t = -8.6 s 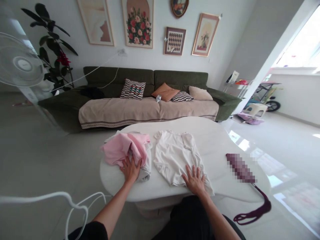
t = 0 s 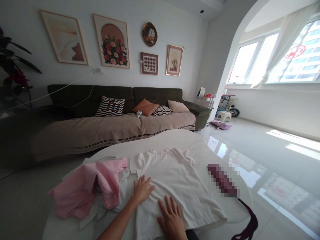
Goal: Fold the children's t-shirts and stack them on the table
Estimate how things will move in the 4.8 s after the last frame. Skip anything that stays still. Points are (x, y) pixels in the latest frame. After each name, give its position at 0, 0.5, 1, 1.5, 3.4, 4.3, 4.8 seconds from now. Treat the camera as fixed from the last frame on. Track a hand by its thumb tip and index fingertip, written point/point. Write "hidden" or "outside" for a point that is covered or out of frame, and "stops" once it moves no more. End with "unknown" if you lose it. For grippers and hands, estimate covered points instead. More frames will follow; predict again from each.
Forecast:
white children's t-shirt: (175, 185) (174, 187) (172, 188) (180, 185) (168, 184) (160, 191) (155, 188)
left hand: (153, 186)/(150, 179) (134, 166)/(133, 163) (133, 157)/(132, 159) (158, 146)/(155, 140) unknown

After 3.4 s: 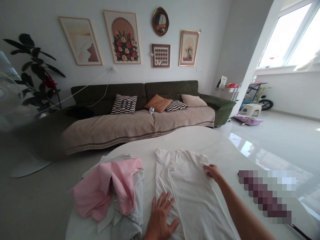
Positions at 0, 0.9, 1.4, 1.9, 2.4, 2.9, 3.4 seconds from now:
white children's t-shirt: (187, 190) (179, 200) (174, 198) (174, 197) (176, 201) (174, 204) (174, 200)
right hand: (205, 163)/(206, 166) (208, 213)/(206, 205) outside/(179, 231) outside outside outside outside/(182, 234)

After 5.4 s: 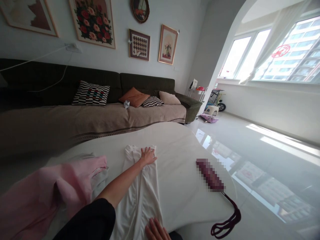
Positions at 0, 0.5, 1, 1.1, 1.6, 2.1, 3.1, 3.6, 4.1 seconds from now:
white children's t-shirt: (142, 190) (144, 186) (139, 194) (137, 196) (132, 223) (141, 211) (147, 162) (142, 202) (144, 209)
left hand: (157, 160)/(155, 152) (163, 160)/(155, 148) outside/(130, 232) outside/(129, 237) outside (128, 182)/(128, 183) (120, 170)/(124, 162) (139, 203)/(136, 187) (144, 179)/(149, 170)

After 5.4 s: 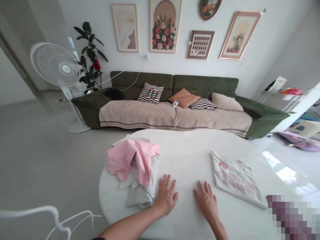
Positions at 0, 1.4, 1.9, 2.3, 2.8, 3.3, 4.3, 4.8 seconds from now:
pink printed children's t-shirt: (131, 158) (131, 158) (131, 160) (133, 159) (133, 156) (171, 163) (205, 194) (176, 200)
left hand: (177, 194)/(176, 181) (139, 175)/(142, 172) (140, 175)/(142, 172) (140, 174)/(141, 172) (142, 155)/(143, 155) (157, 110)/(157, 119) (140, 119)/(142, 125) (149, 166)/(146, 163)

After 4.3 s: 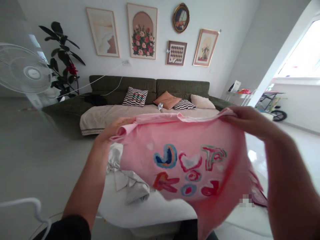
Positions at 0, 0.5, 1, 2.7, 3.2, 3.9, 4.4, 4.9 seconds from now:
pink printed children's t-shirt: (185, 163) (169, 185) (166, 188) (166, 178) (170, 183) (171, 186) stops
left hand: (134, 120)/(135, 126) (142, 164)/(140, 162) (134, 183)/(133, 185) (131, 188)/(132, 187) (133, 186)/(134, 188) (145, 148)/(141, 145) (148, 136)/(147, 136) (145, 138)/(145, 139)
right hand: (222, 118)/(221, 121) (188, 170)/(187, 164) (194, 182)/(195, 184) (183, 170)/(183, 167) (206, 200)/(208, 206) (134, 223)/(142, 195) (133, 220)/(144, 193) (130, 224)/(142, 194)

